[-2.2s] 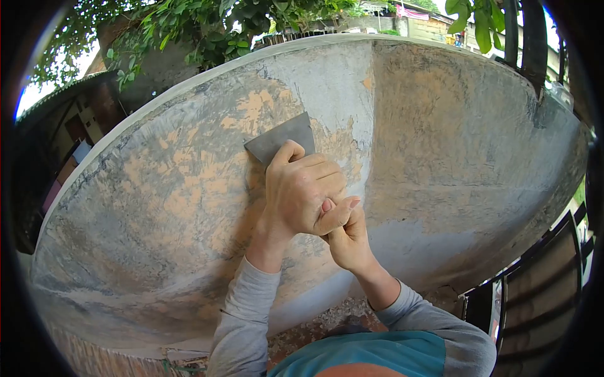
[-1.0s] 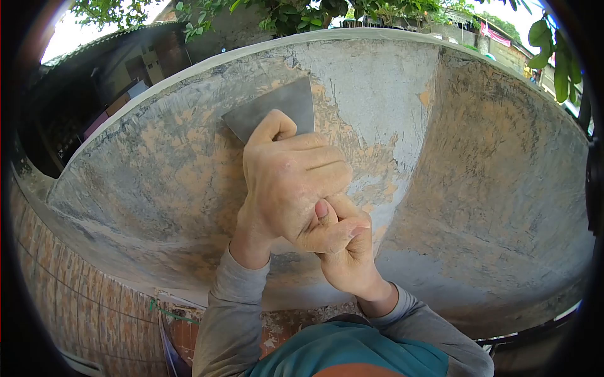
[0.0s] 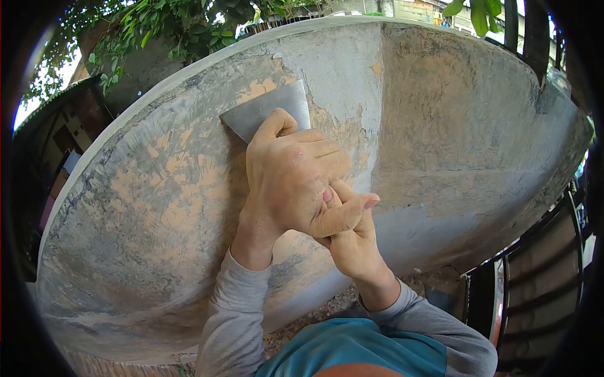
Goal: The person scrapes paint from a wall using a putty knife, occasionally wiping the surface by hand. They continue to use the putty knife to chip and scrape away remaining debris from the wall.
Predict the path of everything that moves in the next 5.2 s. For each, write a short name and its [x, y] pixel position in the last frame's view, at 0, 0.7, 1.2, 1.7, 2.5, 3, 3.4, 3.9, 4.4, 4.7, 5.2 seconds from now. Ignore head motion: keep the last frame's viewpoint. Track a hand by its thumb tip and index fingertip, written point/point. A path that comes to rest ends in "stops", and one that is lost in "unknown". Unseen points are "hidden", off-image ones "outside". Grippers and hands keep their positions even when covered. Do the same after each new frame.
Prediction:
putty knife with wooden handle: [274, 106] [274, 85] [270, 77] [270, 77] [267, 82] [256, 83] [364, 179] [435, 170] [412, 164] [320, 159] [270, 190]
left hand: [379, 195]/[317, 185] [376, 165]/[322, 168] [390, 160]/[329, 161] [384, 154]/[329, 155] [398, 156]/[337, 155] [384, 138]/[325, 124] [157, 109]/[87, 133] [173, 139]/[129, 106] [218, 180]/[154, 141] [217, 208]/[117, 181] [188, 220]/[106, 203]
right hand: [322, 191]/[311, 213] [328, 170]/[323, 200] [336, 167]/[335, 197] [337, 164]/[334, 192] [336, 155]/[332, 184] [346, 151]/[304, 141] [378, 213]/[371, 180] [437, 213]/[429, 183] [371, 221]/[378, 198] [265, 267]/[292, 215] [224, 265]/[248, 231]

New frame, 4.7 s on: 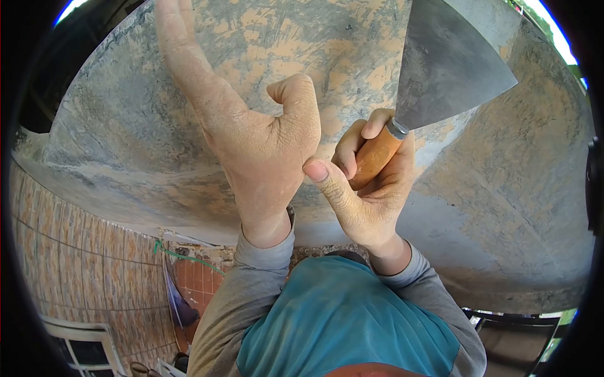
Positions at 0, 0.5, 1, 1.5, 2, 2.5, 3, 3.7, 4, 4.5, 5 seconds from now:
putty knife with wooden handle: [429, 85] [358, 82] [343, 96] [421, 103] [414, 83] [417, 67] [411, 119] [402, 173] [387, 193] [382, 195] [386, 192]
left hand: [282, 75]/outside [239, 81]/[149, 23] [239, 85]/[160, 27] [309, 169]/[339, 124] [407, 81]/[446, 97] [378, 105]/[439, 122] [387, 117]/[428, 142] [392, 165]/[395, 183] [373, 187]/[376, 198] [366, 200]/[368, 205] [364, 197]/[362, 211]
right hand: [300, 171]/[365, 128] [254, 147]/[304, 122] [258, 147]/[288, 127] [388, 162]/[424, 128] [404, 153]/[423, 110] [414, 132]/[426, 94] [397, 171]/[420, 133] [354, 213]/[372, 202] [333, 208]/[337, 197] [339, 199]/[344, 193] [350, 202]/[359, 195]

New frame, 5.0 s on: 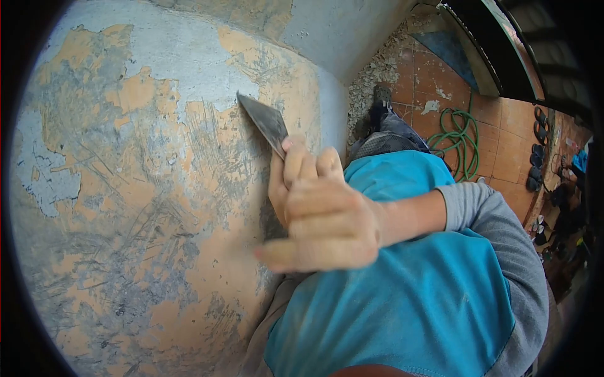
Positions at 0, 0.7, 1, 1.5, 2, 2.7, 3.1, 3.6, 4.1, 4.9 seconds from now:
putty knife with wooden handle: [270, 127] [262, 149] [259, 150] [250, 137] [248, 150] [237, 128] [257, 106] [276, 115] [256, 124] [229, 157]
left hand: [280, 159]/[308, 159] [282, 164]/[307, 163] [285, 167]/[308, 166] [281, 165]/[300, 163] [279, 169]/[296, 167] [282, 180]/[294, 178] [289, 172]/[298, 171] [284, 153]/[299, 141] [281, 157]/[296, 145] [273, 168]/[289, 157]
right hand: [283, 256]/[269, 245] [291, 268]/[286, 261] [277, 252]/[278, 247] [285, 271]/[278, 258] [277, 305]/[278, 289] [264, 270]/[260, 257] [259, 221]/[268, 210] [273, 229]/[276, 218] [283, 263]/[284, 252] [286, 317]/[273, 305]

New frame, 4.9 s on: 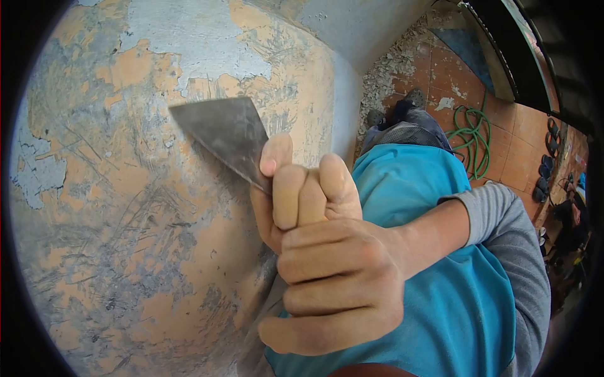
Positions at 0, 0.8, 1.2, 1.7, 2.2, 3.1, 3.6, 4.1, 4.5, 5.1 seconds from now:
putty knife with wooden handle: [234, 141] [236, 101] [229, 163] [225, 136] [232, 172] [256, 110] [248, 90] [268, 74] [306, 120] [298, 82]
left hand: [281, 155]/[301, 143] [283, 144]/[305, 136] [276, 177]/[297, 169] [269, 185]/[291, 176] [274, 168]/[300, 163] [274, 137]/[304, 136] [280, 121]/[310, 123] [278, 104]/[310, 113] [305, 139]/[311, 113] [230, 359]/[217, 376]
right hand: [286, 322]/[273, 309] [266, 279]/[264, 266] [302, 326]/[289, 319] [268, 319]/[248, 305] [295, 337]/[279, 325] [272, 264]/[261, 248] [265, 256]/[249, 239] [339, 194]/[348, 140] [341, 190]/[335, 155] [316, 143]/[309, 102]

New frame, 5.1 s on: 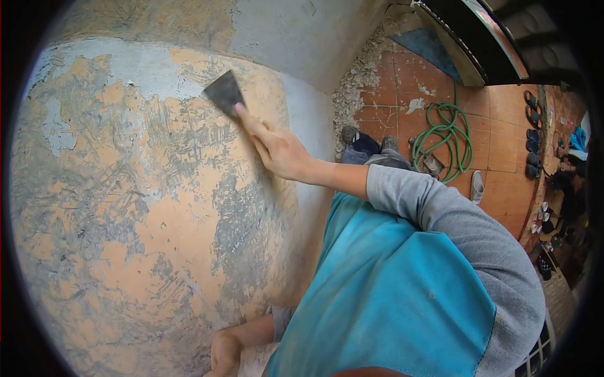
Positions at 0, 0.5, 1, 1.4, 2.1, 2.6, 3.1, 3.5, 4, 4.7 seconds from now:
putty knife with wooden handle: [229, 98] [215, 100] [255, 102] [244, 92] [252, 81] [256, 71] [255, 68] [247, 69] [246, 75] [248, 88]
left hand: [184, 339]/[173, 358] [173, 336]/[165, 373] [235, 152]/[262, 117] [221, 92]/[263, 85] [256, 84]/[251, 92] [256, 84]/[255, 92] [232, 92]/[257, 84] [242, 82]/[242, 91] [246, 85]/[241, 100] [257, 95]/[251, 106]
right hand: [253, 145]/[239, 112] [254, 128]/[243, 99] [273, 134]/[271, 105] [244, 136]/[261, 126] [236, 116]/[255, 120] [239, 116]/[255, 118] [236, 115]/[262, 125] [221, 120]/[243, 127] [218, 130]/[241, 134] [255, 143]/[276, 148]

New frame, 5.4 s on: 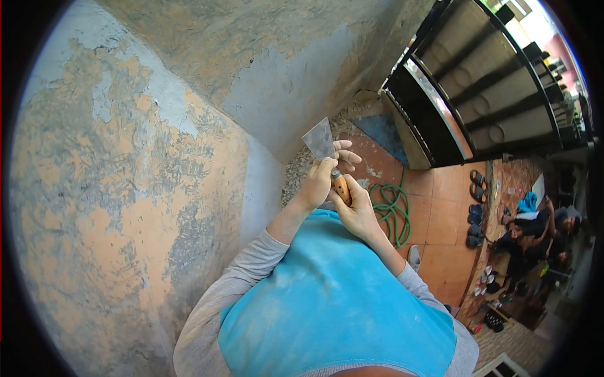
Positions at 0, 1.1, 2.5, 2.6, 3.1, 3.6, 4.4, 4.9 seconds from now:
putty knife with wooden handle: [323, 147] [244, 208] [158, 145] [159, 138] [162, 146] [167, 132] [174, 124] [187, 125]
left hand: [334, 161]/[348, 144] [211, 205]/[221, 205] [176, 146]/[177, 150] [177, 139]/[178, 144] [179, 141]/[190, 149] [188, 128]/[192, 139] [195, 127]/[195, 130] [209, 130]/[207, 133]
right hand: [331, 192]/[336, 185] [289, 221]/[277, 203] [186, 191]/[183, 172] [186, 189]/[183, 172] [192, 186]/[187, 164] [199, 174]/[193, 154] [199, 162]/[196, 148] [208, 167]/[208, 153]

